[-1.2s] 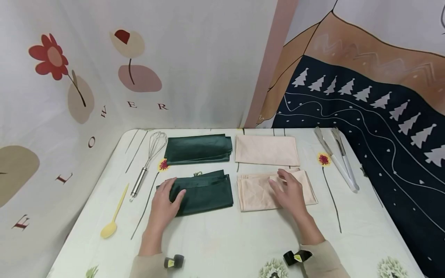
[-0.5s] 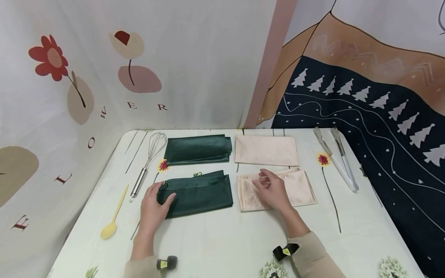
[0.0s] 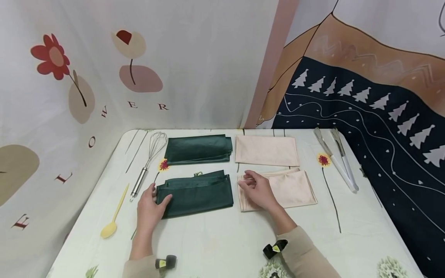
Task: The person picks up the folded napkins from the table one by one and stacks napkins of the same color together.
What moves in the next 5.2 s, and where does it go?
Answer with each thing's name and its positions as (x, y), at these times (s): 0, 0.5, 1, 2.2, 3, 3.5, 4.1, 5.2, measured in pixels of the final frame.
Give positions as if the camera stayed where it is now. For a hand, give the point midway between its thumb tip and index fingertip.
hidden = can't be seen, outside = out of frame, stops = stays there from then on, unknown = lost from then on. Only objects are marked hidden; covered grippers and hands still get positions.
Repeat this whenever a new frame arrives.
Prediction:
dark green folded napkin: (196, 194) (196, 194) (197, 194) (198, 189) (198, 191) (197, 191) (199, 179) (199, 159)
left hand: (154, 190) (155, 194) (158, 193) (164, 184) (162, 191) (160, 195) (162, 183) (164, 161)
right hand: (236, 177) (225, 182) (218, 185) (216, 184) (216, 189) (219, 192) (222, 179) (222, 159)

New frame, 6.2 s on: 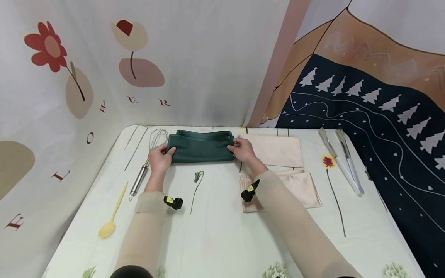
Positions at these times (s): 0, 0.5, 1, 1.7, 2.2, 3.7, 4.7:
left hand: (165, 145) (165, 143) (171, 144) (197, 159) (215, 169) (237, 179) (244, 190)
right hand: (223, 145) (225, 143) (234, 145) (249, 155) (258, 164) (301, 174) (301, 187)

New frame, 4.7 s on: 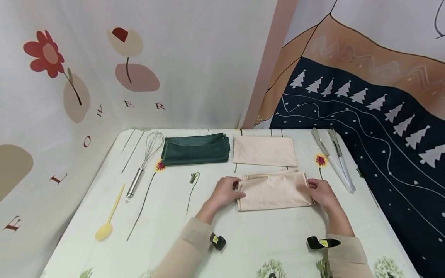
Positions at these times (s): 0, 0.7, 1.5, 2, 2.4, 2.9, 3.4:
pale pink folded napkin: (274, 191) (271, 189) (271, 182) (268, 166) (266, 157) (265, 150) (267, 146)
left hand: (238, 190) (233, 184) (234, 178) (231, 161) (229, 151) (229, 144) (233, 140)
right hand: (294, 186) (294, 193) (295, 184) (292, 169) (290, 158) (288, 150) (289, 147)

